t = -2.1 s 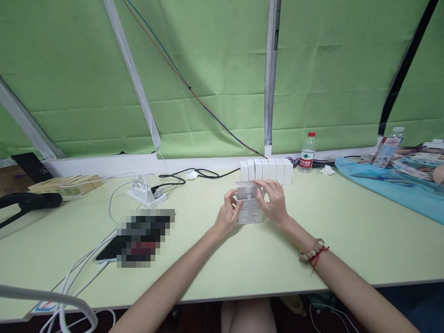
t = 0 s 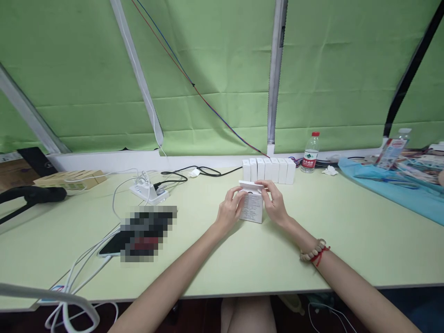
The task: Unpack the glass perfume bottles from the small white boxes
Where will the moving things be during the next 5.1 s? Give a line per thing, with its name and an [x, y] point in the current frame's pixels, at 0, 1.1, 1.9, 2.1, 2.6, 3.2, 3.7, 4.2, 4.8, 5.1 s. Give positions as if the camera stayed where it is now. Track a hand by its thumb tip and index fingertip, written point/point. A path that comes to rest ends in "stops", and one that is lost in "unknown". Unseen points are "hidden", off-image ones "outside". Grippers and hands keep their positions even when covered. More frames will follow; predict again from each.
small white box: [252, 204] [251, 206] [251, 206] [251, 207] [252, 207] [249, 204] [239, 193] [238, 185] [237, 174] [231, 172]
left hand: [242, 200]/[247, 194] [242, 201]/[246, 193] [241, 202]/[245, 194] [241, 202]/[245, 193] [245, 205]/[248, 193] [257, 218]/[245, 188] [247, 203]/[232, 182] [237, 194]/[237, 193] [241, 182]/[233, 178] [233, 178]/[230, 181]
right hand: [263, 189]/[256, 185] [260, 193]/[253, 192] [258, 193]/[253, 194] [258, 190]/[252, 196] [258, 186]/[251, 196] [257, 190]/[249, 196] [248, 202]/[242, 186] [246, 211]/[248, 199] unknown

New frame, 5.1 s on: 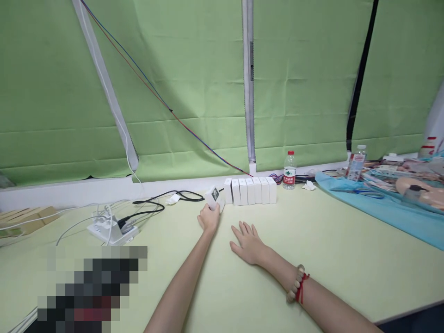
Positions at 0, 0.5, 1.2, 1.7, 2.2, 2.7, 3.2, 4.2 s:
small white box: [214, 198] [214, 192] [218, 189] [218, 188] [222, 190] [222, 189] [222, 189] [218, 190]
left hand: [217, 204]/[214, 208] [218, 198]/[207, 193] [230, 196]/[207, 188] [227, 196]/[214, 190] [227, 196]/[218, 191] [227, 199]/[221, 194] [229, 197]/[220, 189] [225, 188]/[223, 187]

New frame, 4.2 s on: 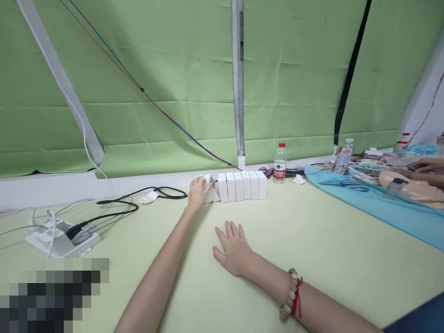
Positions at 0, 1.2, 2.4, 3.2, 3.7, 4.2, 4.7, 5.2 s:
left hand: [211, 184]/[208, 183] [219, 192]/[213, 181] [217, 228]/[218, 224] stops

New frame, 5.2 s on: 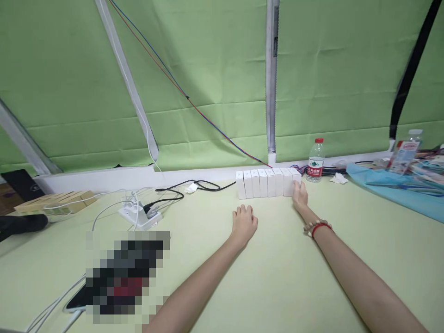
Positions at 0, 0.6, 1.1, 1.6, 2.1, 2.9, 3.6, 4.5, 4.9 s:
small white box: [240, 185] [233, 184] [219, 185] stops
small white box: [296, 181] [287, 182] [271, 183] [270, 183] [277, 184] [254, 214] [256, 219] stops
row of small white boxes: [268, 183] [259, 183] [244, 185] stops
left hand: [251, 217]/[252, 213] [256, 215]/[256, 211] [258, 215]/[258, 211] [258, 215]/[258, 212] [258, 215]/[257, 212] [267, 219]/[245, 198] [251, 226]/[258, 205] [255, 228]/[257, 206] [255, 227]/[257, 206]
right hand: [296, 181]/[295, 182] [283, 186]/[285, 181] [268, 195]/[274, 182] [269, 193]/[273, 187] [277, 196]/[283, 188] [266, 226]/[258, 215] [269, 205]/[264, 217] [264, 207]/[262, 221] [263, 207]/[262, 221]

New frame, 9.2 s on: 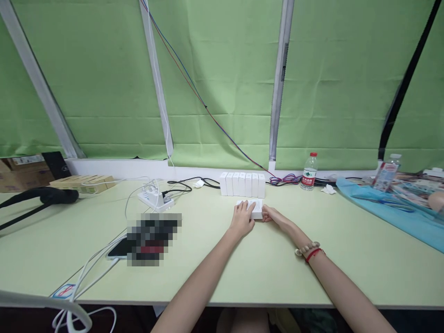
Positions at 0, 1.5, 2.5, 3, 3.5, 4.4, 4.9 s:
small white box: [255, 209] [254, 207] [245, 208] [249, 210] [248, 208] [246, 209] [239, 206]
left hand: [251, 219]/[255, 203] [251, 219]/[255, 203] [243, 217]/[243, 203] [245, 218]/[247, 205] [246, 217]/[247, 204] [252, 219]/[258, 205] [244, 213]/[247, 201]
right hand: [261, 206]/[260, 214] [263, 208]/[260, 212] [257, 215]/[257, 207] [263, 208]/[263, 206] [258, 209]/[256, 210] [255, 213]/[255, 212] [263, 200]/[262, 202]

